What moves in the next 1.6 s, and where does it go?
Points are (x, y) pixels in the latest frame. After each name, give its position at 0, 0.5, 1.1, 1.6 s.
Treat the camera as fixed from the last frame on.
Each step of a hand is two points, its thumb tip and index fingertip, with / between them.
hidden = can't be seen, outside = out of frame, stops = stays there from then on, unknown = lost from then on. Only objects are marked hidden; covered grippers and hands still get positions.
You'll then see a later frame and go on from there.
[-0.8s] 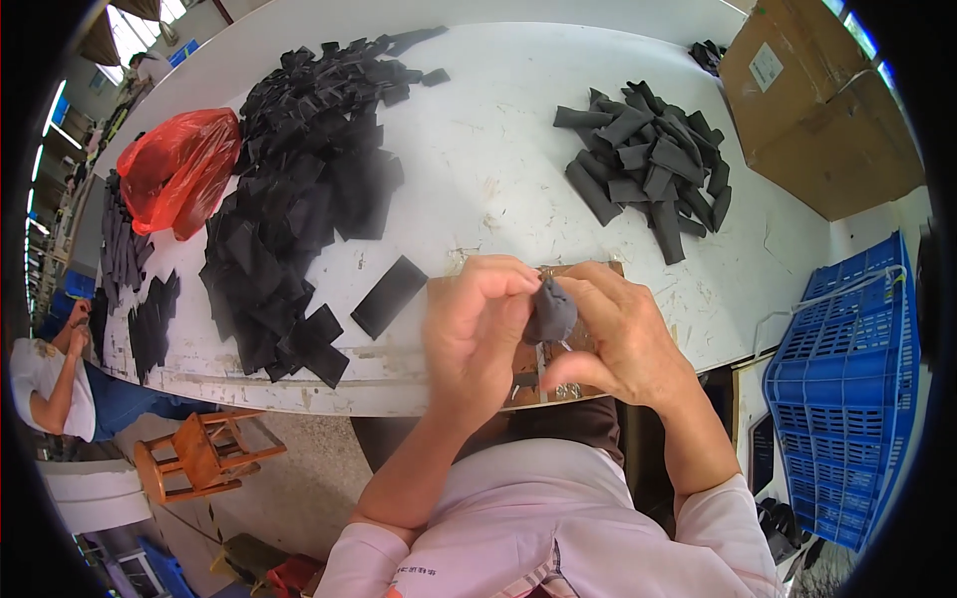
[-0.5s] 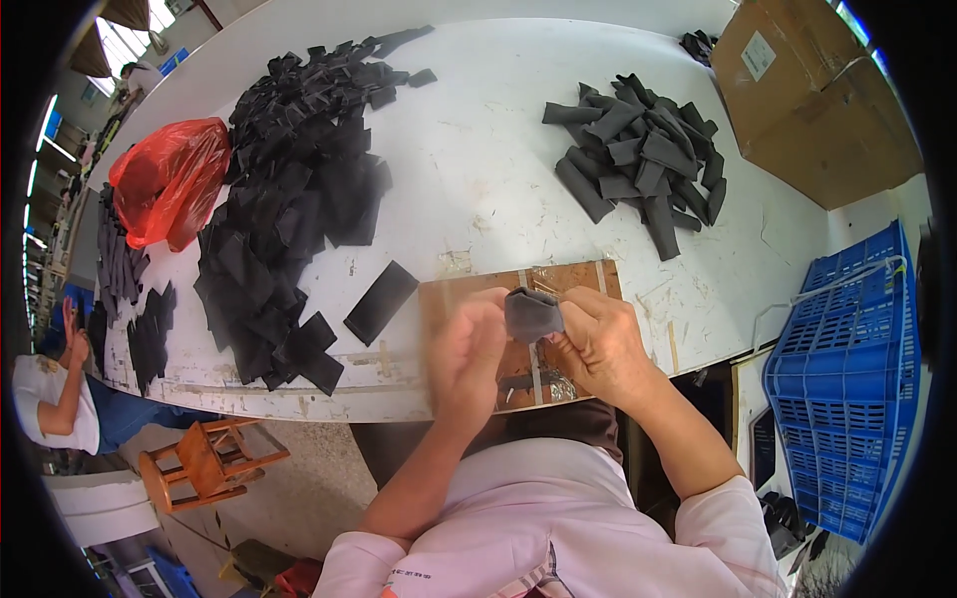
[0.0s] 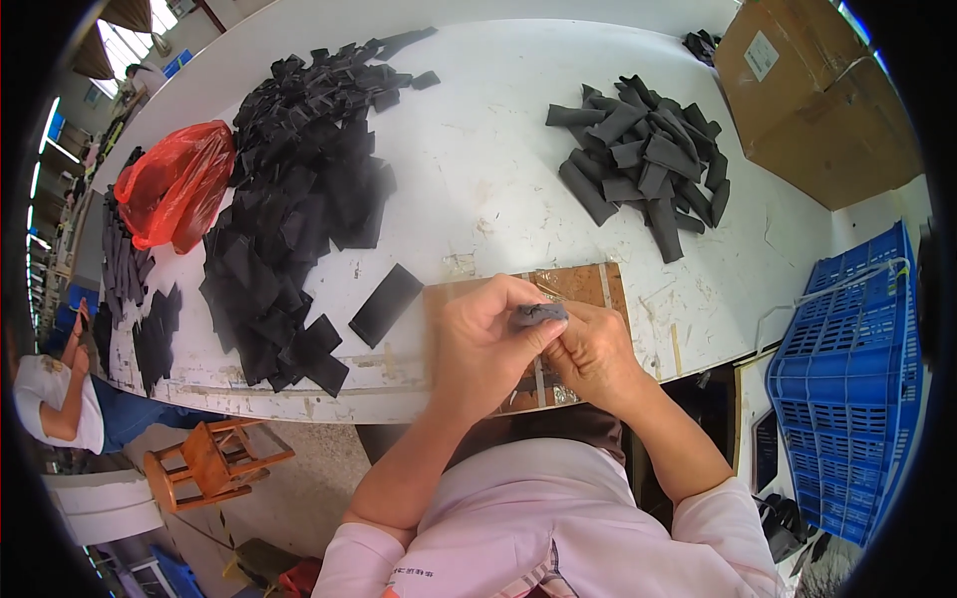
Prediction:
dark gray fabric sleeve: (540, 314) (543, 330) (507, 332) (679, 174)
left hand: (563, 327)/(548, 318) (554, 336)/(552, 307) (460, 312)/(472, 306) (459, 343)/(470, 338)
right hand: (536, 341)/(547, 332) (542, 348)/(542, 333) (529, 357)/(555, 350) (634, 226)/(611, 269)

